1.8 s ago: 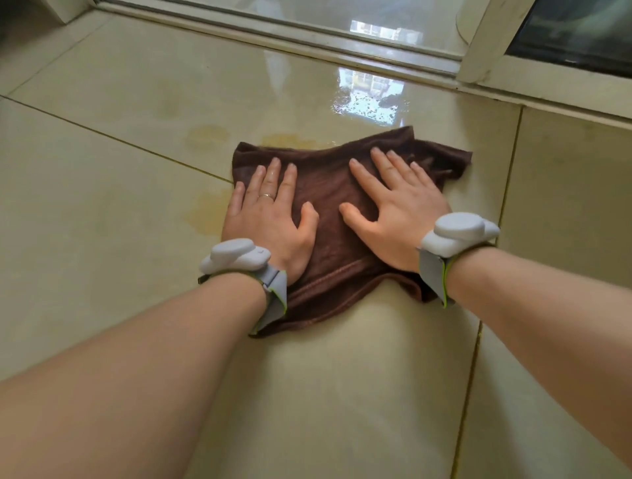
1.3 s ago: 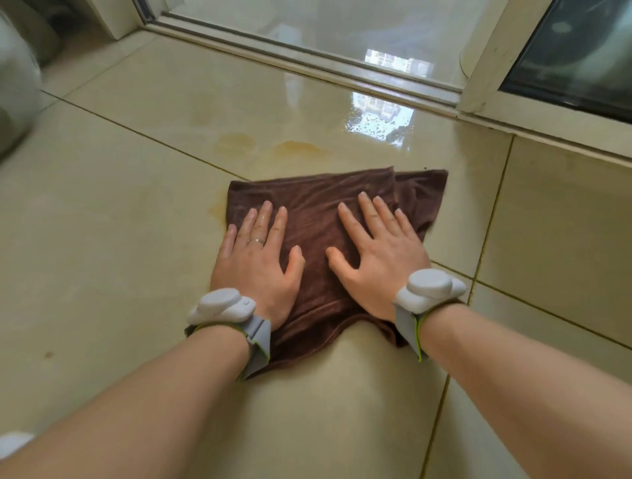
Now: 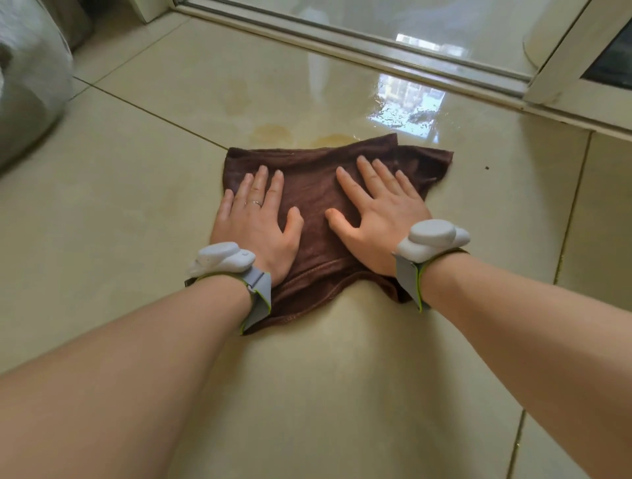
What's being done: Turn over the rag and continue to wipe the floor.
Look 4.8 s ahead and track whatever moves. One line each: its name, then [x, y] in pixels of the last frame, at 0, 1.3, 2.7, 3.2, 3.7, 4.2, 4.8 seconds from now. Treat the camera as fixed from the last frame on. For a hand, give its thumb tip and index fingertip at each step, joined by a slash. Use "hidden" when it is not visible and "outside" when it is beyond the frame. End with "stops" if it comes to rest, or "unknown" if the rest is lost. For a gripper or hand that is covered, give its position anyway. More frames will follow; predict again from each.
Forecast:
brown rag: [316, 227] [310, 181] [216, 252] [198, 233] [340, 336] [393, 243] [416, 255]
left hand: [293, 210]/[275, 173] [289, 157]/[271, 128] [185, 227]/[168, 190] [173, 213]/[153, 182] [311, 317]/[282, 268] [376, 217]/[351, 176] [395, 244]/[370, 197]
right hand: [329, 210]/[341, 165] [321, 159]/[331, 124] [223, 229]/[234, 182] [207, 222]/[218, 176] [365, 334]/[365, 267] [420, 221]/[421, 175] [436, 248]/[443, 196]

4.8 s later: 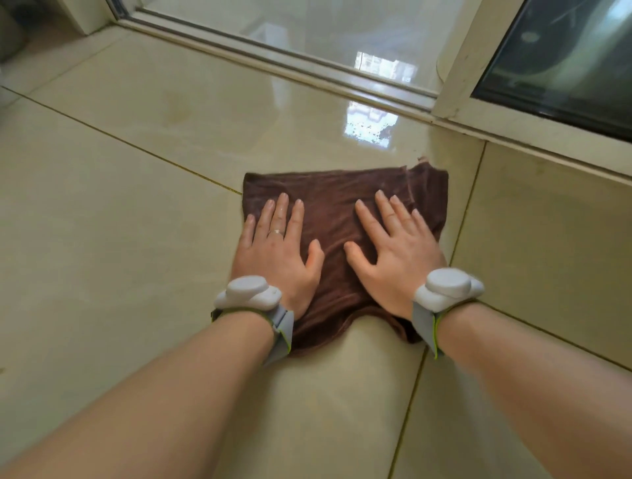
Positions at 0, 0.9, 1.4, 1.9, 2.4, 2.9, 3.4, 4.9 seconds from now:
brown rag: [336, 255] [266, 239] [207, 152] [195, 102] [194, 100] [193, 107] [200, 168] [261, 172]
left hand: [314, 245]/[296, 204] [245, 211]/[236, 175] [186, 122]/[182, 101] [178, 82]/[172, 65] [177, 82]/[171, 64] [173, 90]/[168, 76] [179, 166]/[169, 142] [245, 164]/[239, 136]
right hand: [349, 247]/[359, 202] [282, 218]/[296, 175] [216, 129]/[232, 103] [206, 88]/[220, 67] [206, 88]/[218, 67] [200, 93]/[214, 71] [210, 161]/[224, 131] [272, 164]/[292, 135]

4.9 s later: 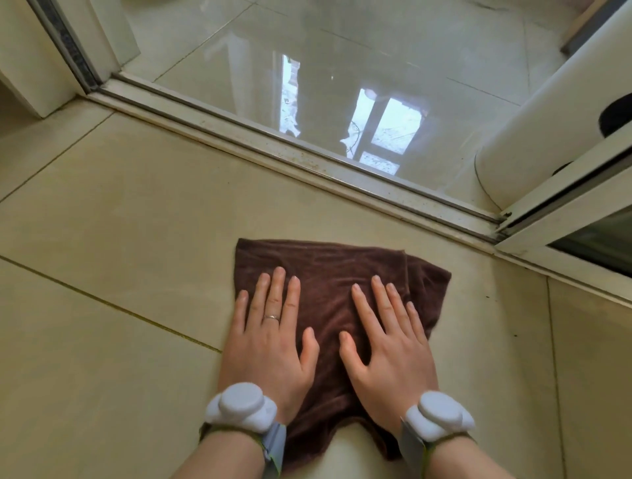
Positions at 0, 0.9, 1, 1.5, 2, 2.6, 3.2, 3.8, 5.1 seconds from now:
brown rag: [328, 341] [372, 269] [377, 283] [405, 369] [424, 291] [421, 280] [312, 237] [401, 275] [292, 234]
left hand: [305, 329]/[288, 282] [360, 250]/[346, 212] [365, 265]/[351, 225] [386, 344]/[382, 292] [414, 265]/[407, 226] [413, 254]/[409, 217] [303, 203]/[293, 169] [384, 246]/[382, 210] [268, 206]/[265, 169]
right hand: [344, 332]/[356, 284] [388, 263]/[402, 228] [396, 276]/[409, 239] [421, 363]/[443, 320] [441, 278]/[458, 247] [436, 268]/[455, 239] [334, 230]/[351, 201] [420, 263]/[439, 239] [296, 219]/[318, 188]

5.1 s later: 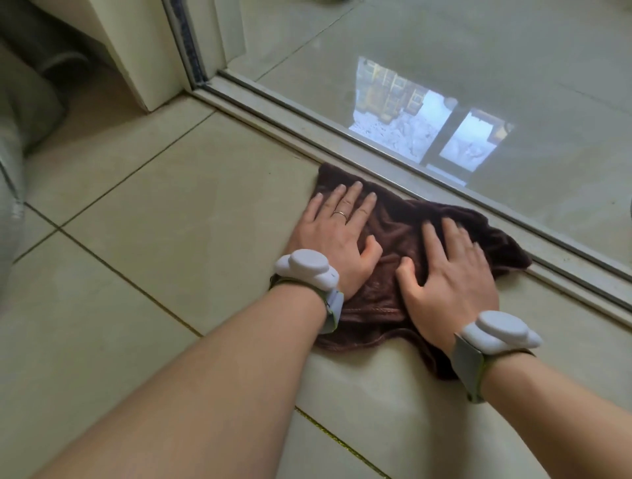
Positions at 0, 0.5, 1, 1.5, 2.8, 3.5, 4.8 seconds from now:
brown rag: [391, 272] [284, 187] [271, 180] [279, 183] [204, 352] [179, 193] [167, 268]
left hand: [369, 235]/[368, 190] [276, 156]/[265, 120] [261, 153]/[255, 118] [265, 151]/[254, 115] [160, 327]/[138, 273] [139, 179]/[112, 150] [115, 253]/[82, 216]
right hand: [404, 257]/[428, 220] [294, 189]/[311, 164] [282, 184]/[296, 154] [284, 181]/[293, 148] [212, 327]/[227, 258] [185, 165]/[189, 132] [169, 239]/[176, 193]

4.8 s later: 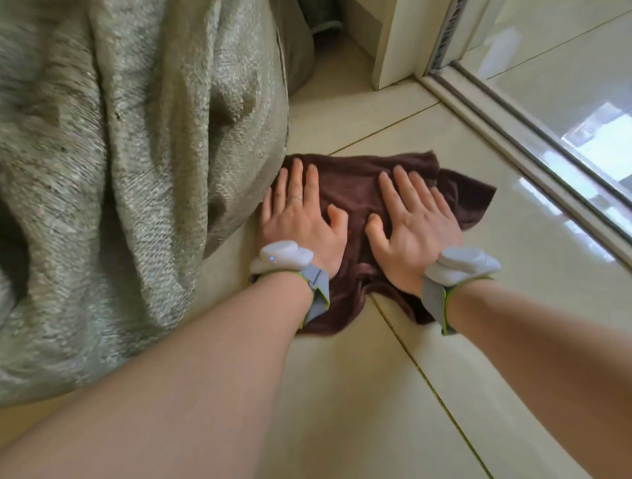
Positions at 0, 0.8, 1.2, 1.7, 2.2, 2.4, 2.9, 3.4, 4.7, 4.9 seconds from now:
brown rag: [357, 237] [273, 427] [298, 362] [397, 277] outside outside outside outside outside outside
left hand: [330, 209]/[307, 167] [230, 396]/[208, 333] [263, 331]/[239, 275] [375, 258]/[354, 207] outside/[603, 436] outside outside outside outside outside
right hand: [373, 213]/[387, 172] [294, 423]/[308, 347] [321, 335]/[334, 271] [419, 261]/[440, 214] outside outside outside outside outside outside

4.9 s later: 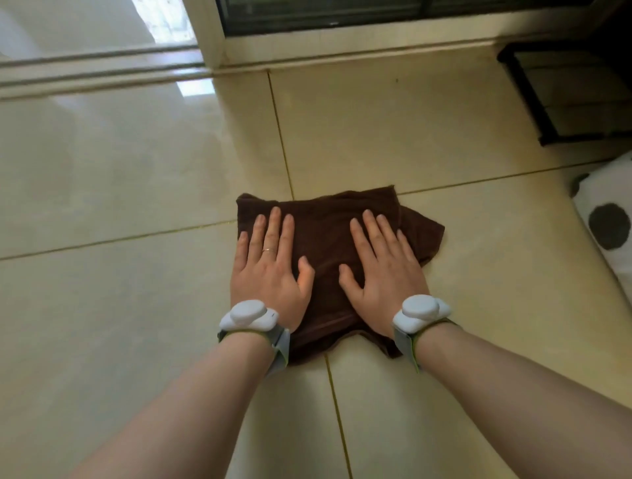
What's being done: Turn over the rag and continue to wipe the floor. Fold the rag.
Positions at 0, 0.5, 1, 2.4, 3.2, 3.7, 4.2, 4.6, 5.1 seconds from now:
brown rag: [328, 272] [327, 295] [326, 296] [337, 372] [337, 330] [293, 249] [311, 267] [336, 294] [288, 309]
left hand: [300, 258]/[283, 218] [283, 247]/[279, 214] [246, 236]/[252, 225] [253, 419]/[246, 418] [314, 332]/[302, 277] [259, 242]/[249, 201] [281, 270]/[266, 225] [305, 309]/[297, 254] [232, 272]/[227, 246]
right hand: [345, 266]/[357, 223] [358, 254]/[363, 222] [391, 242]/[385, 236] [426, 400]/[417, 395] [352, 346]/[353, 295] [312, 253]/[309, 216] [330, 273]/[325, 230] [376, 280]/[398, 228] [295, 282]/[313, 241]

